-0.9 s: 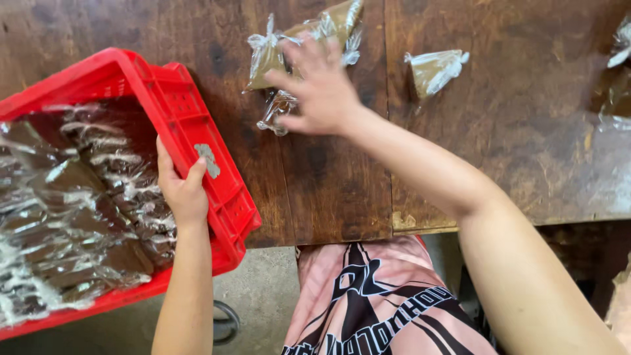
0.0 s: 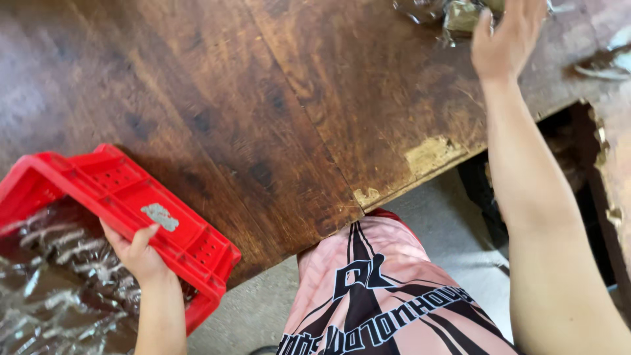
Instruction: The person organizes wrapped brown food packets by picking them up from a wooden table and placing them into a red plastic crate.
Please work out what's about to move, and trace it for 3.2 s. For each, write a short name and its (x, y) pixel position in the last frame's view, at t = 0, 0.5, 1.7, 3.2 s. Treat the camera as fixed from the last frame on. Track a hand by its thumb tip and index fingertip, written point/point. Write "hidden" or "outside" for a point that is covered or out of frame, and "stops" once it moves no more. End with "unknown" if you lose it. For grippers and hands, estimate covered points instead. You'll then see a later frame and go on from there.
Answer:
red plastic crate: (104, 261) (74, 239) outside outside
bunch of wrapped brown food packets: (456, 14) (371, 28) (371, 28) (10, 117)
left hand: (153, 227)/(108, 200) (145, 223)/(89, 187) outside outside
right hand: (491, 22)/outside (443, 216)/(452, 211) (95, 272)/(79, 259) (41, 255)/(8, 242)

